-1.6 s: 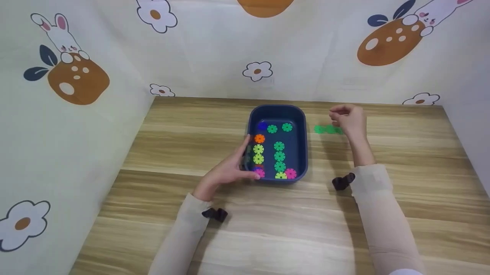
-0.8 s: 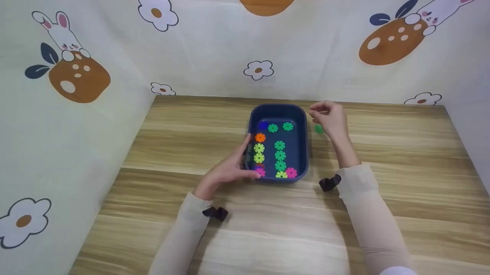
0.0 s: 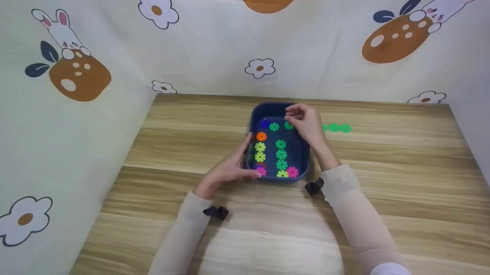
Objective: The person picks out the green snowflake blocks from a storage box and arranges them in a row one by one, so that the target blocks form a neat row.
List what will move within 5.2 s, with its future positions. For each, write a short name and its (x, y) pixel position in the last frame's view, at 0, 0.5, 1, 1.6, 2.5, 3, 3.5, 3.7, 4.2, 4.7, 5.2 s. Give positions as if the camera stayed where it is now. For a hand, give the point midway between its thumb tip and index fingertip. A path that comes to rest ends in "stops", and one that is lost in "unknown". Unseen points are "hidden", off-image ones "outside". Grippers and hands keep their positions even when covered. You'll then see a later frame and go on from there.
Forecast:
green snowflake block: (274, 127) (273, 127) (271, 135) (271, 136) (266, 133) (267, 127) (277, 119) (283, 117) (300, 109) (320, 105) (334, 106)
right hand: (283, 115) (269, 124) (268, 135) (268, 138) (264, 132) (266, 126) (278, 119) (285, 116) (301, 108) (320, 105) (335, 106)

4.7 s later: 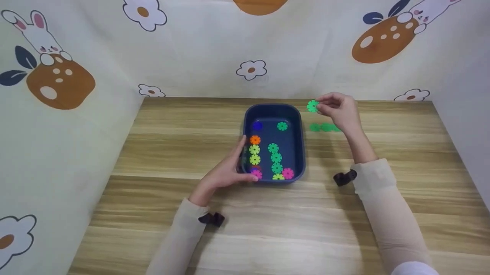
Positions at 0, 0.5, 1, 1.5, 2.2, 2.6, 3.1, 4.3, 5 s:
green snowflake block: (313, 106) (326, 107) (338, 110) (345, 117) (349, 125) stops
right hand: (313, 105) (327, 107) (339, 110) (348, 117) (350, 125) (350, 127) (349, 122) (325, 113) (310, 114)

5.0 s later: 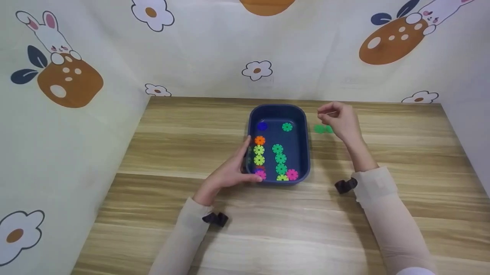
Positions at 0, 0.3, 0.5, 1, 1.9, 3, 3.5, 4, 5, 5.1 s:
green snowflake block: (277, 149) (277, 149) (277, 149) (277, 149) hidden (268, 151) (266, 145) (279, 130) (359, 114) (361, 116)
right hand: (315, 115) (310, 118) (305, 119) (290, 126) (265, 145) (266, 150) (264, 145) (278, 129) (359, 115) (361, 117)

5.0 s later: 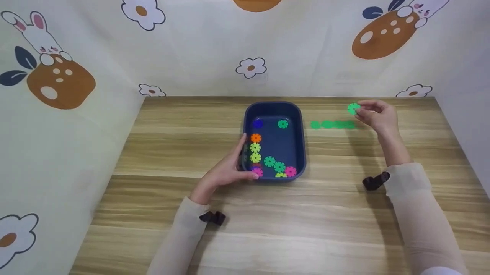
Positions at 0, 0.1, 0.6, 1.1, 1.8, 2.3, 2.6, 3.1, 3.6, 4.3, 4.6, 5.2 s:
green snowflake block: (354, 109) (356, 111) (361, 121) stops
right hand: (354, 110) (356, 112) (359, 121) (360, 124) (360, 125) (360, 121) (355, 118) (337, 117) (309, 119) (277, 132) (267, 139) (260, 157)

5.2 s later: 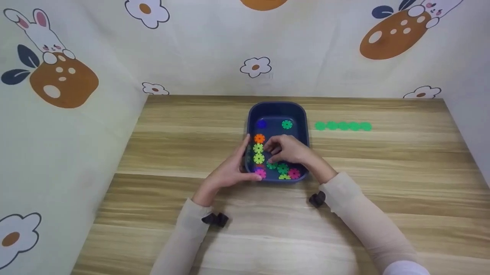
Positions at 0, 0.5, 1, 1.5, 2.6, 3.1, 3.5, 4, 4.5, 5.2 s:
green snowflake block: (272, 164) (269, 165) (265, 159) (264, 155) (288, 127) (312, 113) (336, 107) (366, 107) (379, 113) (379, 125)
right hand: (263, 158) (268, 166) (264, 159) (263, 154) (286, 126) (312, 111) (336, 105) (365, 107) (380, 115) (377, 125)

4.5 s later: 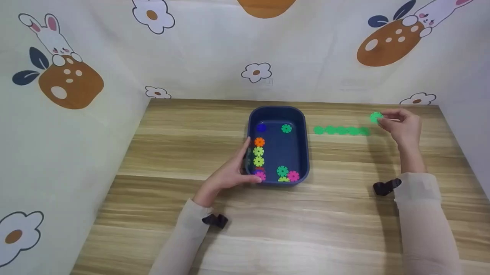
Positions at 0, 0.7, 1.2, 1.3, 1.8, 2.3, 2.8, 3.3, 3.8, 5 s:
green snowflake block: (376, 118) (376, 130) stops
right hand: (377, 119) (375, 130) (376, 131) (376, 131) (376, 131) (374, 123) (360, 119) (338, 118) (314, 123) (267, 166)

